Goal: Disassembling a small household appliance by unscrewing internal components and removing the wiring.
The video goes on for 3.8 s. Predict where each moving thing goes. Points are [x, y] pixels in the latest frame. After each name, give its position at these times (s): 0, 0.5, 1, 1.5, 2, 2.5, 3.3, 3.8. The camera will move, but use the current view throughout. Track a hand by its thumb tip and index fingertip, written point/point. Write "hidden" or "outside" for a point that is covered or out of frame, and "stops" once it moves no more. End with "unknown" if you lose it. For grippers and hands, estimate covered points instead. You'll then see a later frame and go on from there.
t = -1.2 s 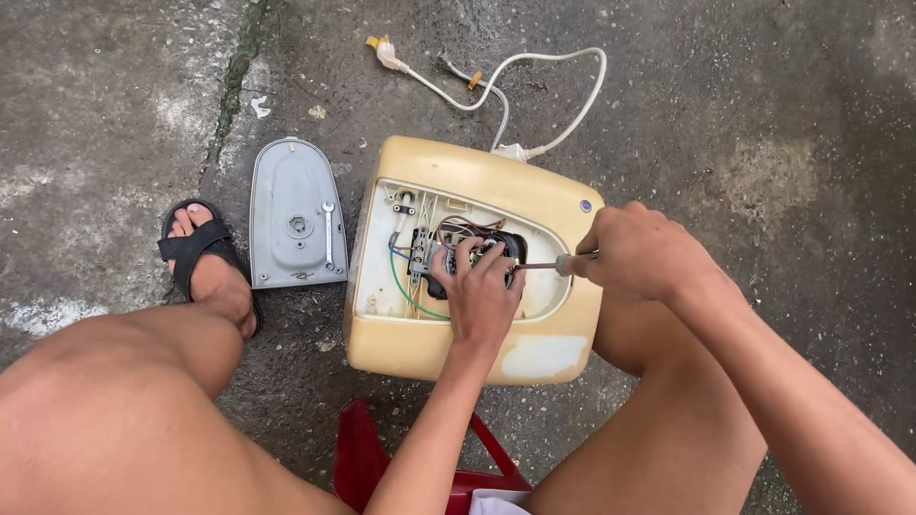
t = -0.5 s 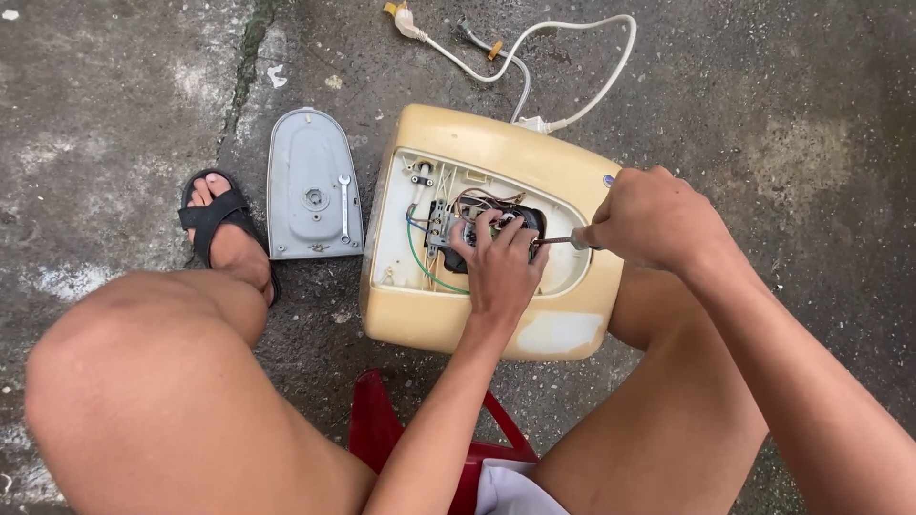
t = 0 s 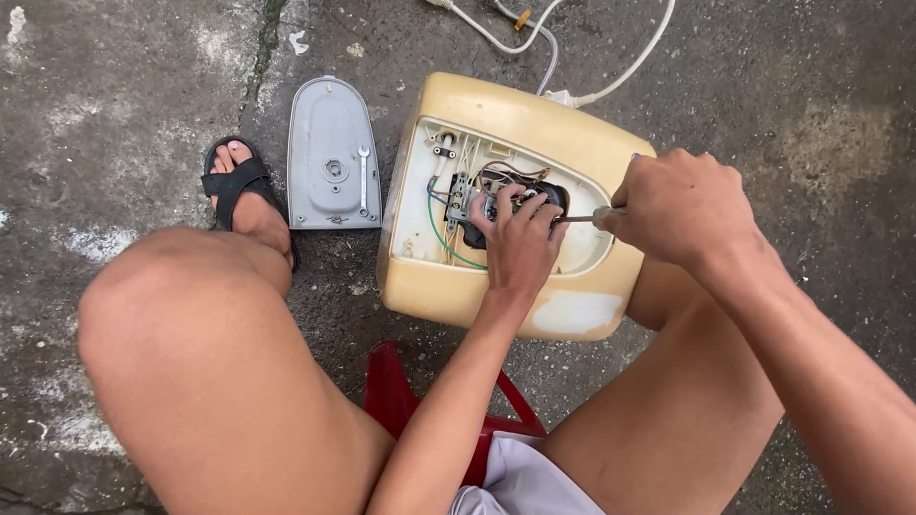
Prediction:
right hand: [604, 217]/[625, 215] [603, 223]/[623, 215] [607, 223]/[623, 216] [614, 223]/[627, 222] [622, 217]/[652, 235] [618, 219]/[657, 233] [617, 225]/[647, 230] [613, 227]/[644, 234]

